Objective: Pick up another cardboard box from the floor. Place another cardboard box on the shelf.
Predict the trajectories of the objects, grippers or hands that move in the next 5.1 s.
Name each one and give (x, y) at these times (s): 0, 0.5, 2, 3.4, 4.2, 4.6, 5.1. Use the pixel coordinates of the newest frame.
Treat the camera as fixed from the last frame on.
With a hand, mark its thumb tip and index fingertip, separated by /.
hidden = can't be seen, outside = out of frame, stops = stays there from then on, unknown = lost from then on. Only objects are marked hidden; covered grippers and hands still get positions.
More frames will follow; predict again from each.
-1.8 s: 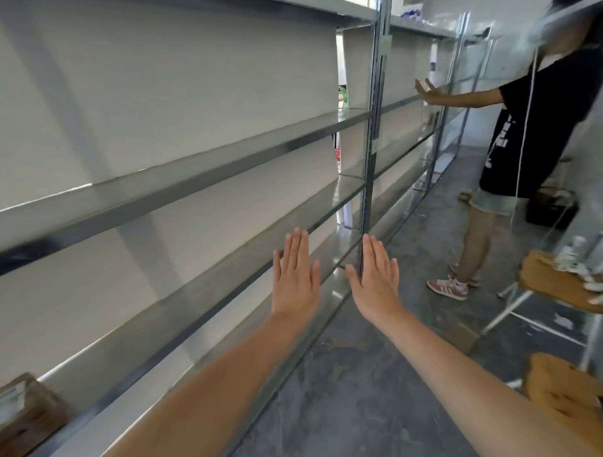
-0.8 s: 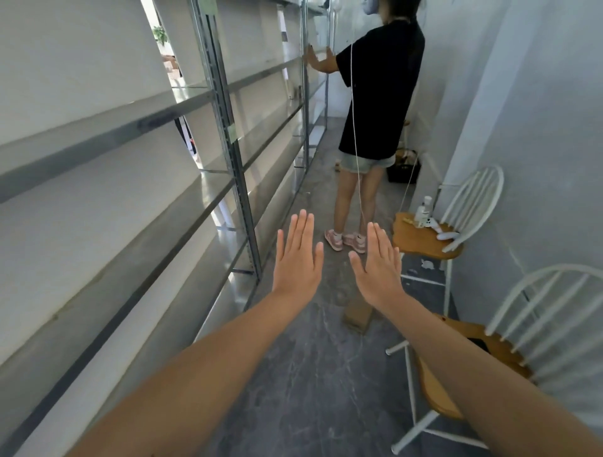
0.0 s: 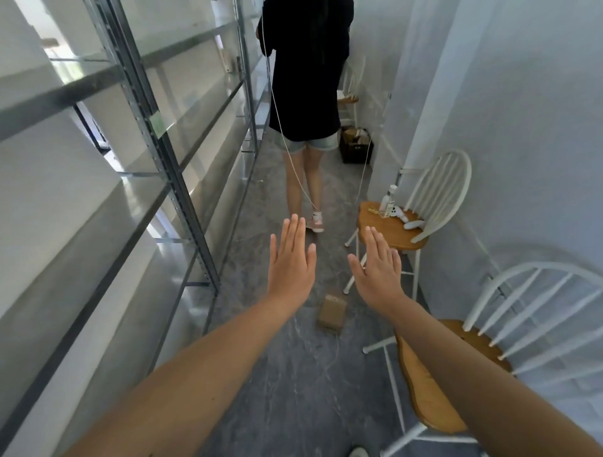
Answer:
brown cardboard box with green note: (332, 313) (332, 313) (332, 313) (320, 269) (294, 190) (248, 147) (150, 147)
left hand: (309, 243)/(298, 217) (342, 196)/(333, 179) (321, 224)/(319, 217) (308, 264)/(309, 274) (277, 197)/(277, 197) (233, 163)/(226, 152) (157, 162)/(107, 211)
right hand: (353, 252)/(369, 227) (375, 211)/(387, 194) (342, 238)/(348, 231) (327, 262)/(332, 266) (304, 178)/(304, 182) (257, 129)/(252, 140) (178, 118)/(163, 137)

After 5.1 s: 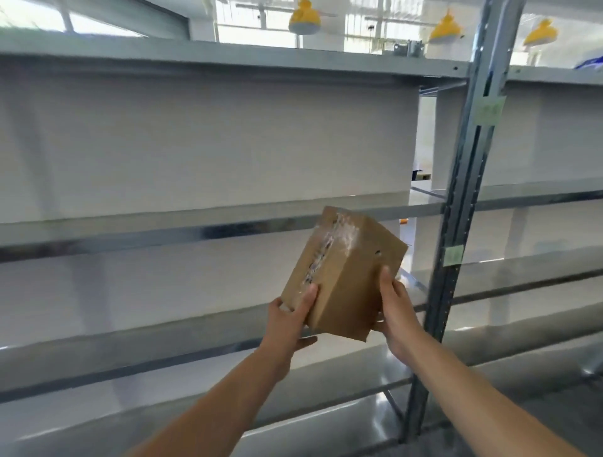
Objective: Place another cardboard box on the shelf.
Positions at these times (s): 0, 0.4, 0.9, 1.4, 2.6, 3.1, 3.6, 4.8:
brown cardboard box with green note: (345, 273) (252, 250) (196, 268) (191, 273) (174, 252) (204, 241) (230, 215) outside
left hand: (317, 287)/(293, 293) (228, 276)/(215, 268) (172, 308)/(123, 275) (97, 302)/(120, 288) (144, 319)/(118, 279) (141, 277)/(145, 287) (184, 241)/(210, 234) outside
right hand: (383, 265)/(378, 271) (290, 251)/(285, 259) (263, 233)/(239, 249) (247, 254)/(249, 258) (220, 228)/(225, 221) (252, 222)/(251, 224) (271, 196)/(253, 200) outside

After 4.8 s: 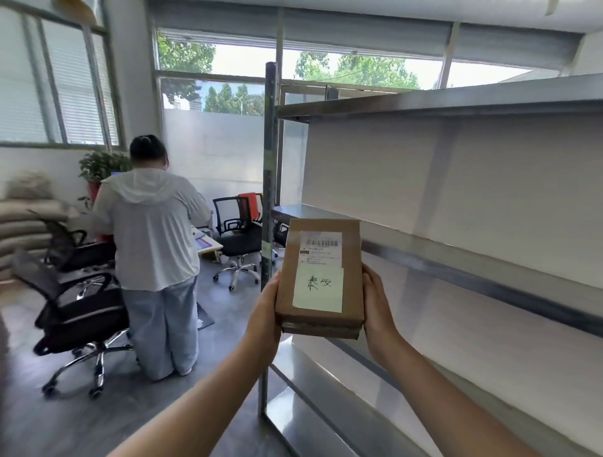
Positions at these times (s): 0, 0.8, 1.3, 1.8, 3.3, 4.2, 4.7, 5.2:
brown cardboard box with green note: (321, 277) (206, 274) (184, 252) (203, 236) (165, 229) (198, 215) (222, 213) (233, 207)
left hand: (280, 280)/(302, 281) (168, 284)/(186, 276) (151, 257)/(164, 252) (175, 239)/(183, 236) (139, 228)/(148, 228) (178, 214)/(186, 212) (204, 213)/(211, 210) (216, 207)/(223, 204)
right hand: (363, 275)/(351, 267) (240, 267)/(234, 260) (214, 245)/(208, 238) (229, 230)/(222, 225) (187, 224)/(183, 220) (216, 213)/(214, 210) (238, 211)/(237, 209) (248, 204)/(247, 202)

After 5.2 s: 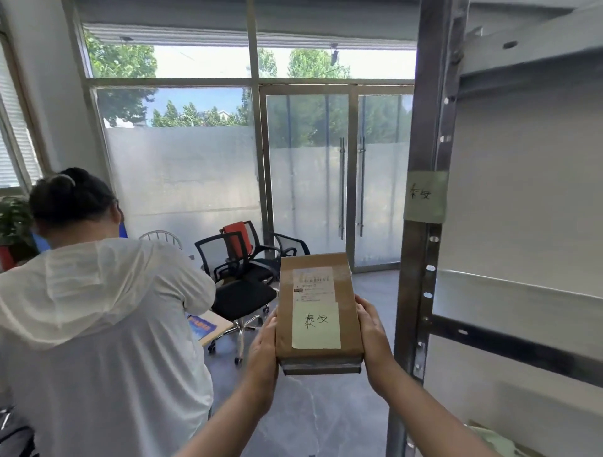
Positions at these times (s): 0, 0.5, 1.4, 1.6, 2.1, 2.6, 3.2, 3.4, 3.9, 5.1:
brown cardboard box with green note: (318, 313) (318, 314) (372, 320) (391, 324) (419, 322) (524, 326) (547, 284) (545, 270) (561, 285) (587, 303)
left hand: (275, 321)/(288, 307) (275, 319)/(290, 306) (312, 311)/(332, 299) (327, 312)/(349, 300) (347, 307)/(369, 294) (426, 307)/(450, 293) (466, 270)/(487, 265) (472, 254)/(493, 256) (490, 254)/(513, 268) (478, 292)/(483, 288)
right hand: (358, 304)/(347, 296) (357, 310)/(350, 300) (426, 321)/(421, 308) (455, 332)/(447, 316) (494, 331)/(480, 311) outside outside outside outside outside

